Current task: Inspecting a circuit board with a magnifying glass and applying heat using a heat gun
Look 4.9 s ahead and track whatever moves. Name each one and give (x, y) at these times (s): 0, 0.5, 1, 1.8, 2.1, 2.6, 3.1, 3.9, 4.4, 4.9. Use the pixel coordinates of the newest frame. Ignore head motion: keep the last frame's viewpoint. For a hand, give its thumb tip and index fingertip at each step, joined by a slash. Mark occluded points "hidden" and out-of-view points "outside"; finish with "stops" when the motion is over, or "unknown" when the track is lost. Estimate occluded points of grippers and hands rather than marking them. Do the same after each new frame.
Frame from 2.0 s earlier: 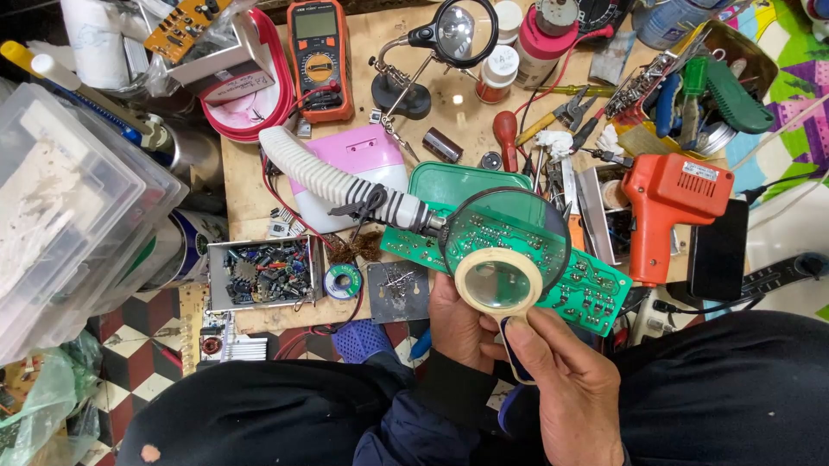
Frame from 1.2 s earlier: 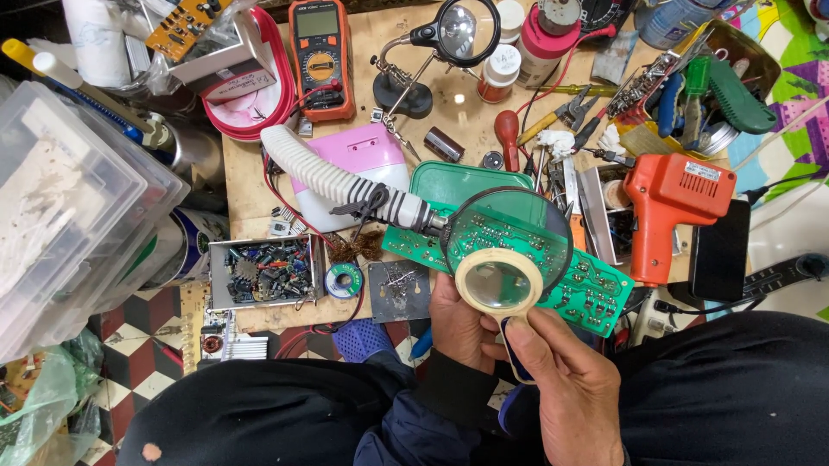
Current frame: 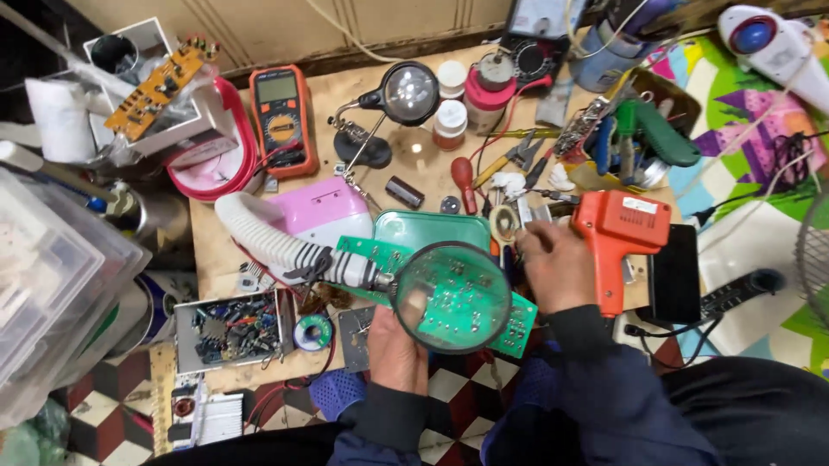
green circuit board: (437, 295) (453, 286) (438, 274) (440, 274) (441, 273) (441, 270) (445, 270) (404, 272) (408, 279) (404, 279)
orange heat gun: (620, 230) (620, 230) (620, 230) (620, 230) (620, 230) (620, 230) (620, 230) (620, 230) (639, 229) (681, 233)
left hand: (416, 301)/(413, 276) (434, 296)/(433, 273) (435, 286)/(415, 269) (426, 272)/(409, 260) (424, 273)/(405, 262) (416, 280)/(396, 269) (414, 279)/(392, 270) (394, 293)/(381, 273) stops
right hand: (524, 237)/(531, 228) (461, 264)/(449, 252) (450, 252)/(440, 249) (444, 257)/(440, 252) (446, 256)/(443, 254) (453, 254)/(450, 253) (455, 253)/(452, 254) (526, 288)/(534, 283) (618, 271)/(661, 278) (625, 289)/(647, 283)

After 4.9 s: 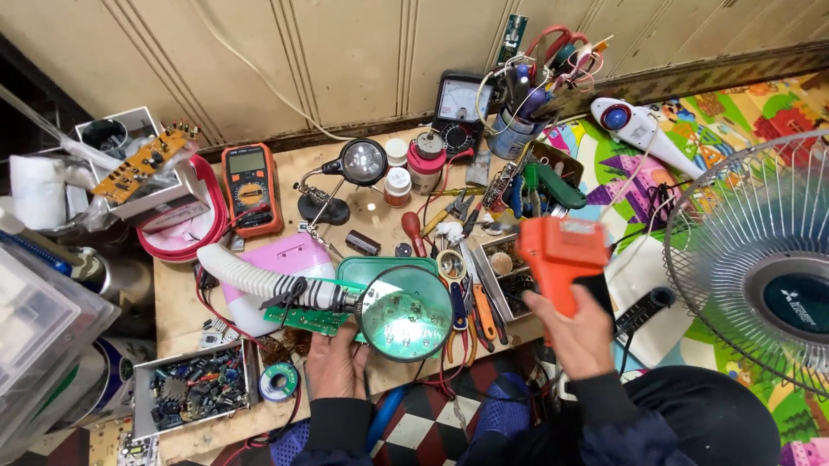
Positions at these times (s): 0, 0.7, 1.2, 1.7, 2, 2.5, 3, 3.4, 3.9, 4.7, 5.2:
green circuit board: (356, 317) (357, 319) (358, 319) (358, 329) (362, 339) (373, 348) (376, 312) (380, 310) (380, 305) (386, 307) (387, 306)
orange heat gun: (561, 254) (592, 259) (561, 270) (560, 269) (571, 268) (586, 228) (582, 234) (508, 316) (505, 324) (498, 325) (499, 324)
left hand: (348, 326)/(339, 315) (350, 332)/(337, 316) (346, 331)/(333, 317) (351, 339)/(339, 325) (355, 342)/(346, 328) (362, 352)/(352, 334) (361, 317)/(352, 303) (368, 320)/(362, 307) (378, 335)/(364, 306) (374, 318)/(374, 308) (375, 320)/(375, 307)
right hand: (531, 300)/(548, 296) (569, 294)/(576, 281) (542, 299)/(551, 296) (539, 296)/(555, 307) (544, 293)/(564, 287) (561, 252)/(570, 234) (554, 247)/(548, 243) (461, 341)/(458, 342) (456, 347)/(455, 327) (450, 350)/(452, 344) (451, 350)/(451, 349)

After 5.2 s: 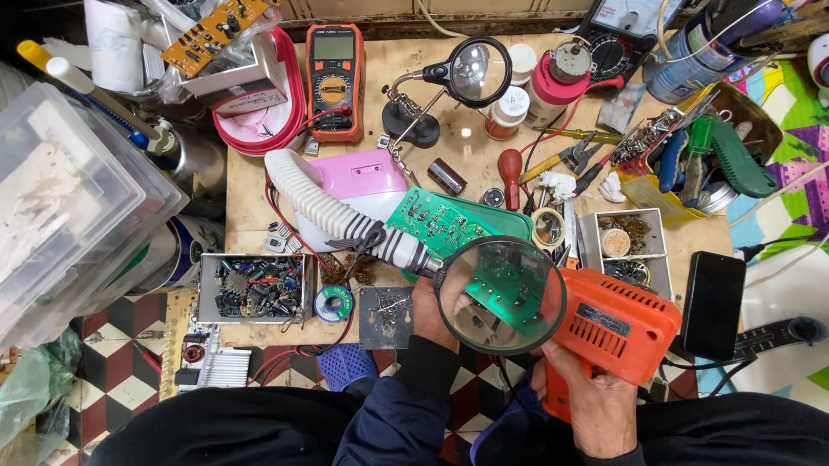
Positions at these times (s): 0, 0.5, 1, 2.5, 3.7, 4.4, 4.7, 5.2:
orange heat gun: (613, 324) (615, 323) (616, 324) (629, 327) (627, 332) (623, 332) (625, 330) (630, 331)
left hand: (462, 272)/(464, 256) (462, 271)/(462, 262) (464, 272)/(465, 253) (465, 269)/(467, 258) (463, 286)/(453, 260) stops
right hand: (550, 343)/(550, 340) (552, 342)/(554, 329) (553, 344)/(554, 334) (564, 341)/(567, 327) (563, 346)/(566, 331) (558, 346)/(562, 326) (560, 344)/(565, 322) (561, 344)/(567, 329)

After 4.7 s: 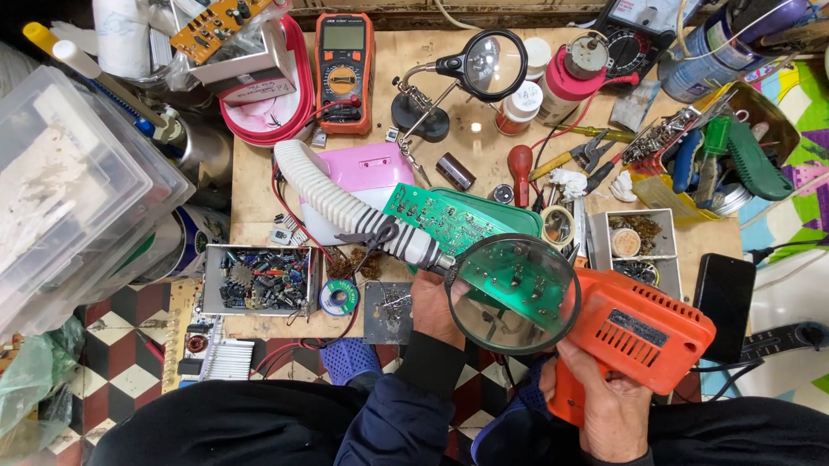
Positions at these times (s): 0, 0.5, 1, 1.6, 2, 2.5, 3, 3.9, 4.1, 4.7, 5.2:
orange heat gun: (635, 331) (640, 333) (628, 335) (617, 335) (617, 334) (617, 333) (617, 333) (613, 330) (614, 330) (632, 331) (696, 341)
left hand: (471, 275)/(454, 255) (467, 276)/(454, 255) (468, 276)/(455, 253) (470, 273)/(458, 250) (470, 272)/(458, 250) (467, 273)/(452, 250) (467, 272)/(455, 251) (468, 271)/(453, 247) (470, 269)/(459, 248) (470, 269)/(460, 251) (488, 322)/(480, 279)
right hand: (568, 344)/(573, 322) (569, 345)/(575, 329) (561, 348)/(565, 329) (555, 351)/(553, 343) (554, 349)/(551, 347) (555, 350)/(553, 344) (554, 350)/(552, 345) (553, 350)/(552, 338) (552, 349)/(555, 334) (564, 343)/(569, 324) (625, 341)/(653, 327)

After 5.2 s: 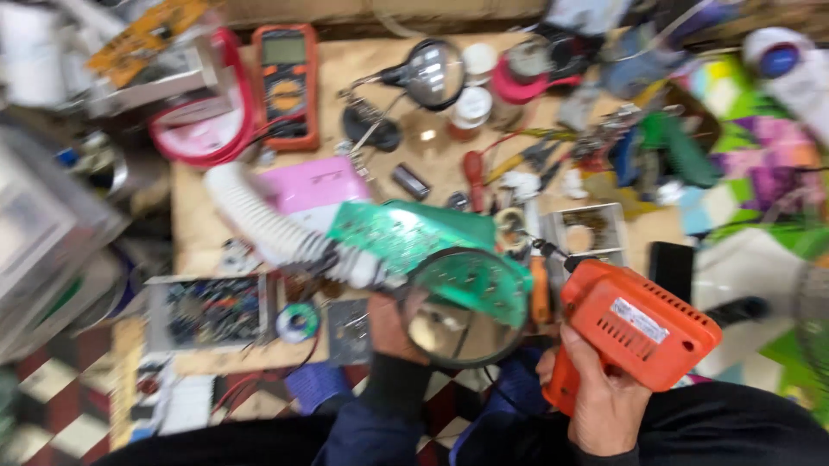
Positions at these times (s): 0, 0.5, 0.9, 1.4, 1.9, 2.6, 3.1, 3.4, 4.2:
orange heat gun: (636, 326) (686, 280) (669, 275) (647, 311) (592, 318) (569, 311) stops
left hand: (450, 329)/(438, 287) (440, 301)/(423, 268) (447, 298)/(425, 269) (434, 288)/(419, 263) (432, 277)/(423, 256) (399, 297)/(393, 281) (391, 297)/(385, 281) (391, 298)/(385, 282) (376, 317)/(371, 300)
right hand: (575, 333)/(598, 317) (631, 290)/(625, 302) (622, 287)/(610, 306) (594, 324)/(587, 315) (536, 336)/(539, 320) (516, 335)/(517, 307) stops

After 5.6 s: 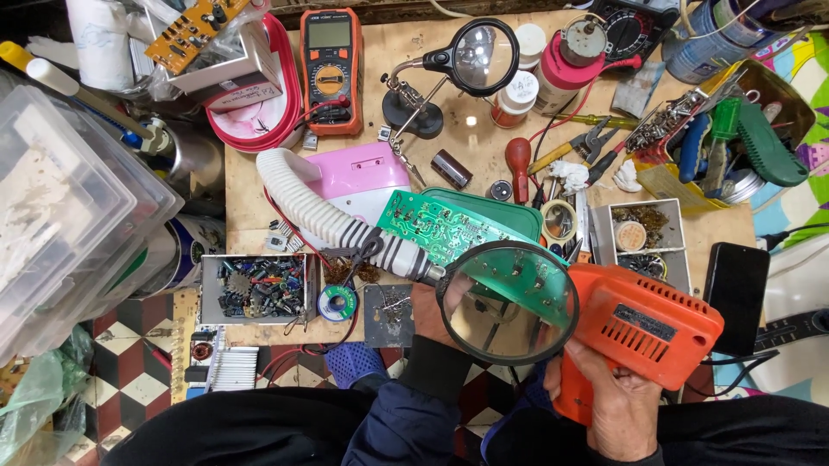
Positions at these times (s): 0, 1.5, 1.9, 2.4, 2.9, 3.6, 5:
green circuit board: (477, 250) (478, 251) (477, 251) (479, 254) (485, 258) (487, 257) (492, 269)
orange heat gun: (640, 326) (644, 327) (644, 326) (661, 325) (679, 325) (677, 320) (680, 233)
left hand: (483, 284)/(480, 263) (486, 292)/(482, 267) (474, 282)/(476, 259) (477, 285)/(477, 259) (475, 290)/(472, 284) (483, 292)/(482, 277) (453, 266)/(462, 254)
right hand: (574, 343)/(580, 312) (577, 341)/(581, 321) (578, 342)/(581, 320) (596, 340)/(601, 322) (613, 336)/(619, 314) (614, 331)/(617, 312) (625, 224)/(635, 256)

